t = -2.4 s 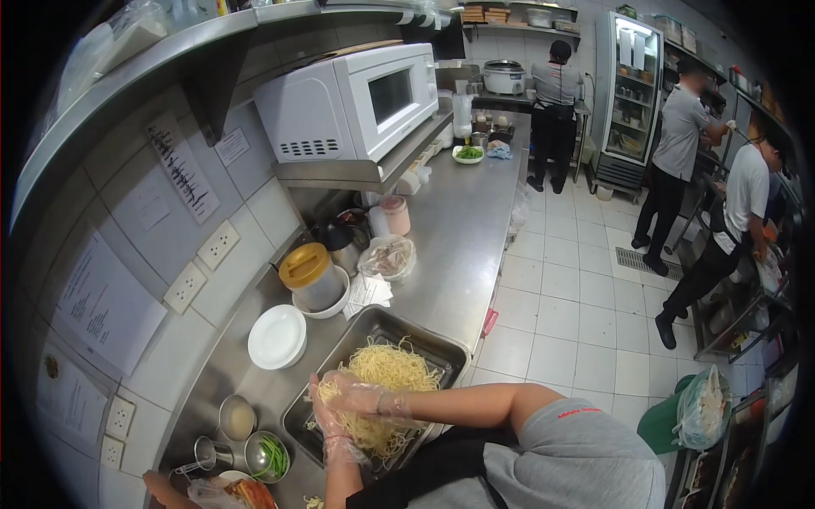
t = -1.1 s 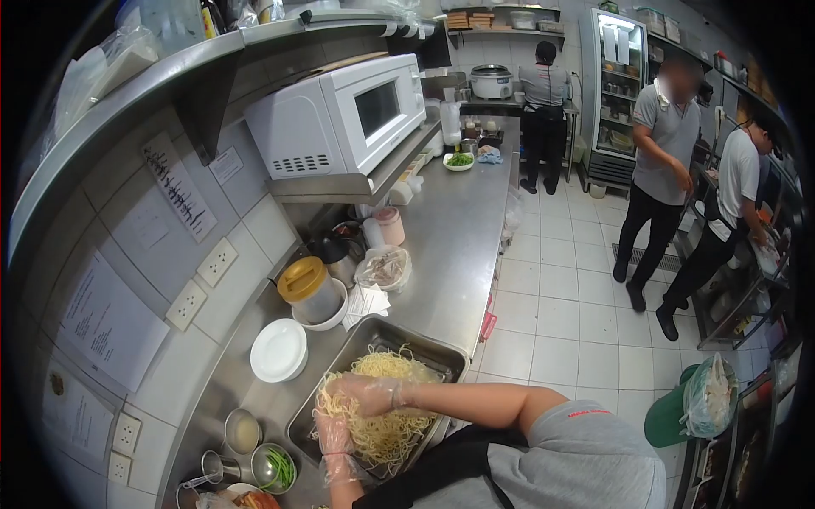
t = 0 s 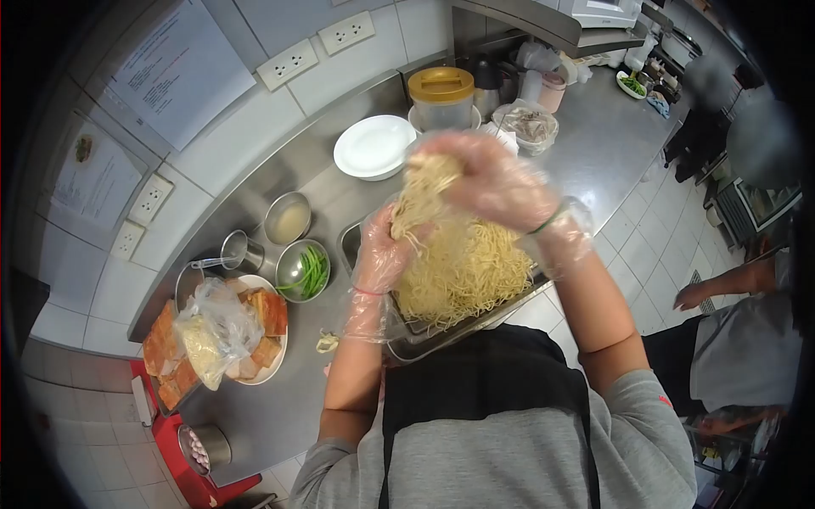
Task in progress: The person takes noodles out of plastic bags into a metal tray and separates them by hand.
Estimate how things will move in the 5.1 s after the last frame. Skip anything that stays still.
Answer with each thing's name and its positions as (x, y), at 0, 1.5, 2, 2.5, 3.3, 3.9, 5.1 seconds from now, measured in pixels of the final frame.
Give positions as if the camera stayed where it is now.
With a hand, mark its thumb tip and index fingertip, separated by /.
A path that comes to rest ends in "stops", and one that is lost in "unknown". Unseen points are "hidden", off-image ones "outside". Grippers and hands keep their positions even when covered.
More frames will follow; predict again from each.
loose yellow noodles: (456, 255) (450, 268) (455, 263) (446, 262) (444, 267) (462, 271) (461, 263)
left hand: (431, 230)/(421, 205) (431, 247)/(423, 223) (431, 212)/(412, 179) (409, 240)/(413, 210) (418, 238)/(401, 226) (432, 246)/(427, 215) (431, 236)/(425, 215)
right hand: (444, 186)/(416, 156) (477, 242)/(462, 216) (473, 188)/(453, 164) (470, 195)/(455, 166) (476, 247)/(468, 217) (497, 244)/(485, 202) (495, 252)/(488, 215)

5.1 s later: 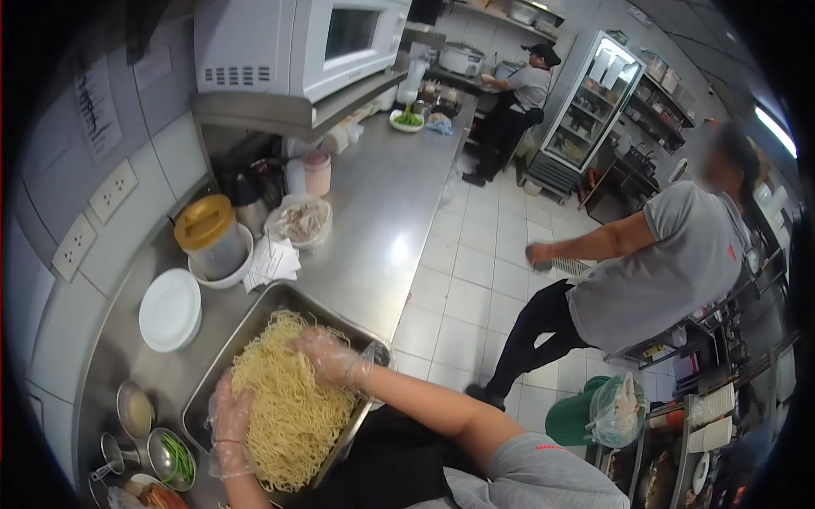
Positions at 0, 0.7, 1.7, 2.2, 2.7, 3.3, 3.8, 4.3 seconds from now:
left hand: (247, 390)/(234, 370) (239, 393)/(230, 382) (239, 394)/(239, 385) (241, 395)/(233, 383) (240, 395)/(229, 380) (251, 407)/(226, 383) (271, 422)/(246, 397) (279, 417)/(253, 381)
right hand: (312, 375)/(289, 343) (315, 371)/(289, 341) (295, 359)/(292, 342) (297, 360)/(293, 343) (303, 358)/(290, 336) (309, 375)/(291, 337) (293, 397)/(275, 362) (302, 413)/(273, 379)

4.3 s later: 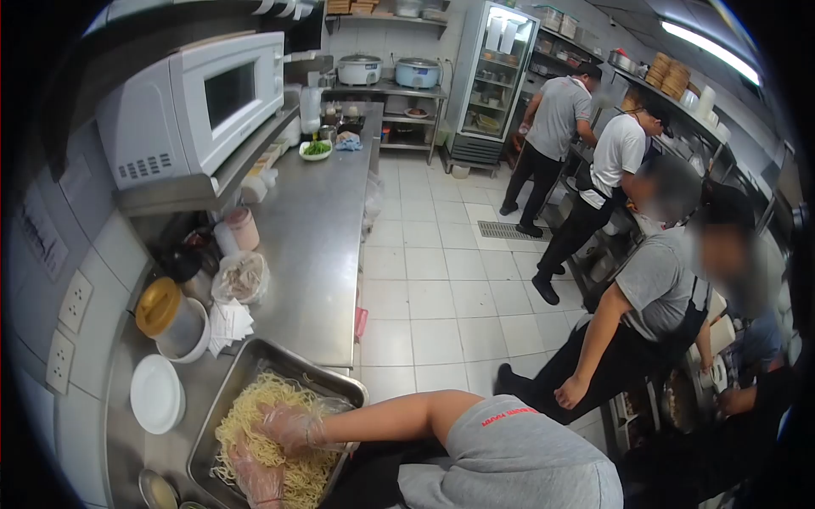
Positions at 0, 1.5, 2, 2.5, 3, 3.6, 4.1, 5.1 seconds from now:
loose yellow noodles: (278, 439) (204, 473) (259, 451) (240, 446) (268, 446) (216, 474) (265, 463) (244, 463)
left hand: (275, 459)/(242, 433) (192, 470)/(176, 456) (241, 464)/(225, 446) (219, 464)/(196, 448) (246, 477)/(212, 449) (186, 459)/(167, 443) (239, 476)/(219, 454) (210, 414)/(200, 398)
right hand: (292, 449)/(257, 427) (190, 395)/(163, 395) (263, 432)/(255, 437) (206, 389)/(179, 385) (255, 402)/(245, 391) (183, 382)/(172, 372) (252, 409)/(229, 405) (197, 396)/(193, 393)

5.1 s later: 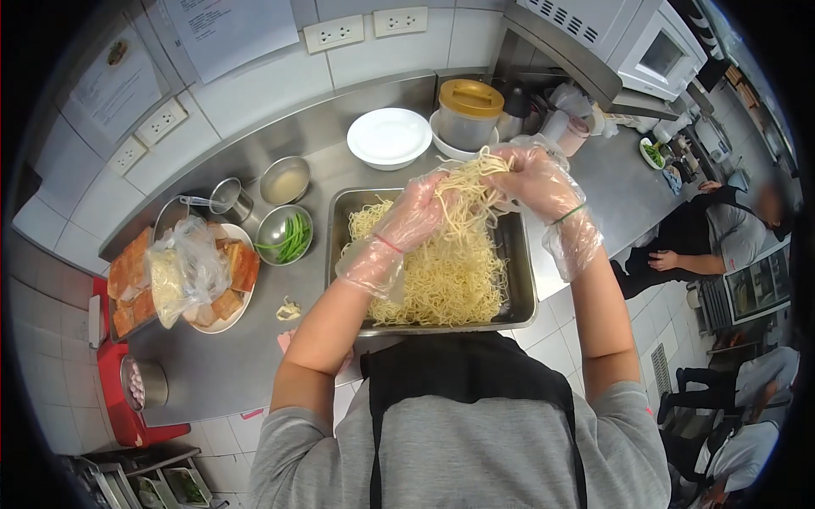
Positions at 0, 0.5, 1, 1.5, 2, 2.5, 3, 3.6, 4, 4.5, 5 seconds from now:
loose yellow noodles: (443, 252) (432, 263) (405, 269) (410, 261) (417, 261) (431, 270) (431, 270) (431, 270) (412, 261) (429, 244) (438, 247)
small clump of noodle scraps: (288, 308) (288, 308) (288, 308) (294, 292) (302, 274) (419, 233) (419, 215) (451, 211) (330, 248) (335, 253) (333, 254)
left hand: (464, 195)/(464, 179) (406, 230)/(408, 198) (294, 277)/(301, 266) (301, 311)/(298, 293) (293, 267)/(293, 257) (431, 237)/(431, 224) (436, 218)/(437, 210) (460, 226)/(452, 214) (352, 250)/(346, 244) (359, 253)/(355, 247) (358, 255)/(355, 247)
right hand: (482, 176)/(475, 170) (525, 171)/(511, 155) (478, 205)/(464, 183) (461, 265)/(454, 245) (482, 223)/(462, 214) (474, 227)/(467, 225) (498, 223)/(487, 212) (531, 154)/(525, 144) (456, 239)/(449, 223) (520, 129)/(493, 119) (547, 103)/(536, 86)

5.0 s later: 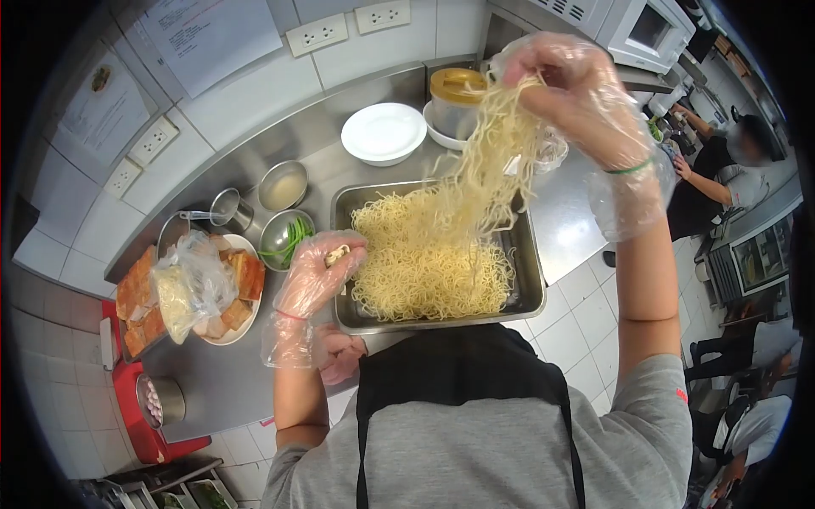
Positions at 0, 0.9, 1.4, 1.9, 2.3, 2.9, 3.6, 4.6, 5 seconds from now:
small clump of noodle scraps: (336, 256) (341, 258) (350, 265) (362, 271) (408, 237) (625, 383) hidden hidden hidden
plastic packet of yellow noodles: (174, 300) (174, 300) (174, 300) (174, 300) (174, 300) hidden hidden (162, 283) (172, 285)
left hand: (361, 254)/(358, 247) (366, 258)/(363, 248) (376, 265)/(374, 256) (387, 273)/(385, 265) (433, 241)/(429, 234) (641, 380)/(651, 354) (627, 382)/(635, 362) (174, 286)/(147, 277) (192, 305)/(146, 294)
right hand: (538, 84)/(526, 67) (485, 217)/(479, 205) (492, 230)/(483, 215) (487, 191)/(485, 178) (529, 203)/(502, 191) (627, 370)/(625, 363) (621, 418)/(610, 412) (410, 291)/(404, 243) (413, 288)/(404, 241)

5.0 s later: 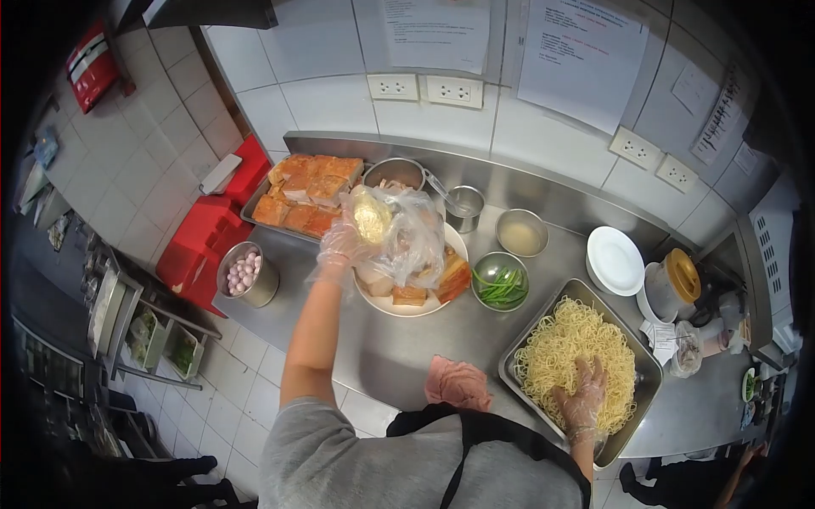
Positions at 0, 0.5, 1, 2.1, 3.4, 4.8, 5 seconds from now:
plastic packet of yellow noodles: (369, 216) (362, 223) (355, 220) (539, 364) (618, 391) (550, 359) (555, 355)
crumpled clear plastic bag: (410, 239) (405, 243) (406, 241) (491, 337) (490, 348) (447, 351) (462, 378)
left hand: (378, 251)/(340, 199) (366, 259)/(340, 213) (351, 257)/(337, 227) (488, 280)/(495, 286) (594, 401)/(622, 345) (430, 356)/(444, 327) (505, 351)/(523, 316)
right hand: (556, 395)/(581, 361) (498, 329)/(505, 294) (374, 213)/(381, 204) (575, 340)/(531, 323) (623, 381)/(630, 370) (528, 360)/(553, 318) (526, 366)/(568, 326)

